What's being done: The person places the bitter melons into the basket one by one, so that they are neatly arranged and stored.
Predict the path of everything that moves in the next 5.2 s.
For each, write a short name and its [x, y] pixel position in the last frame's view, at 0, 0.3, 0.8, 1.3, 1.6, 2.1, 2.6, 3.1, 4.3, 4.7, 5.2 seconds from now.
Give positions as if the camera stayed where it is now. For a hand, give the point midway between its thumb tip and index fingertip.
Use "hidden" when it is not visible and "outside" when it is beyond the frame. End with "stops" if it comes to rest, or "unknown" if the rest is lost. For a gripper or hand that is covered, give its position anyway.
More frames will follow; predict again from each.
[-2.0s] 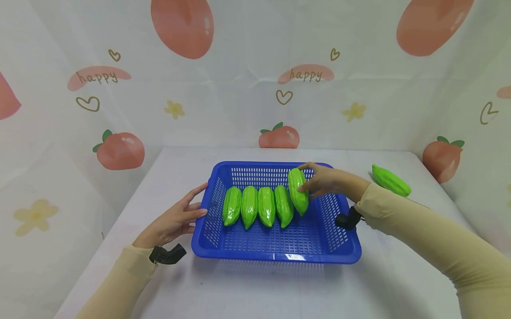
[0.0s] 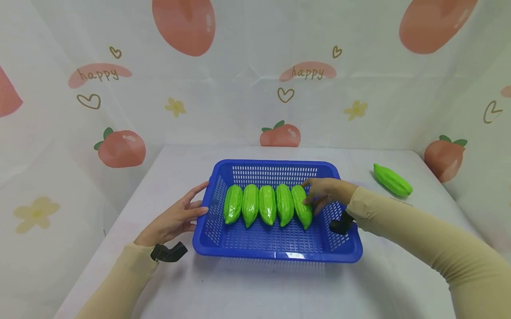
right hand: [301, 196] [301, 196] [301, 194] [303, 183] [303, 170] [325, 141] [367, 123] [400, 124] [408, 168] [404, 179] [401, 183]

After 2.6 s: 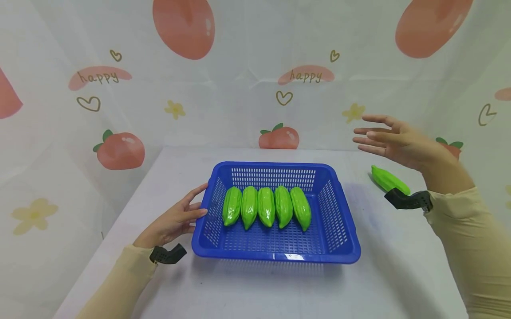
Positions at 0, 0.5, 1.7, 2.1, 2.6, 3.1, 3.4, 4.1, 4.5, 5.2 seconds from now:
green bitter melon: [390, 182] [390, 182] [390, 182] [390, 182] [390, 182] [390, 181] [389, 178] [379, 162] [376, 148] [347, 151]
right hand: [364, 126] [397, 127] [405, 170] [401, 181] [399, 185] [399, 186] [400, 179] [389, 155] [391, 140] [362, 138]

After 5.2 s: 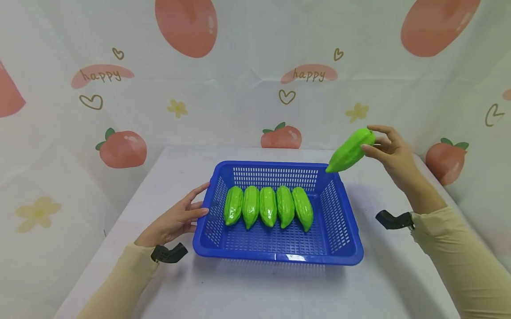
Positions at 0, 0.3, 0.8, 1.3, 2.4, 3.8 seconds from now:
green bitter melon: [351, 151] [337, 164] [325, 186] [324, 197] [321, 203] [320, 203]
right hand: [365, 137] [349, 149] [330, 170] [326, 182] [320, 188] [321, 189]

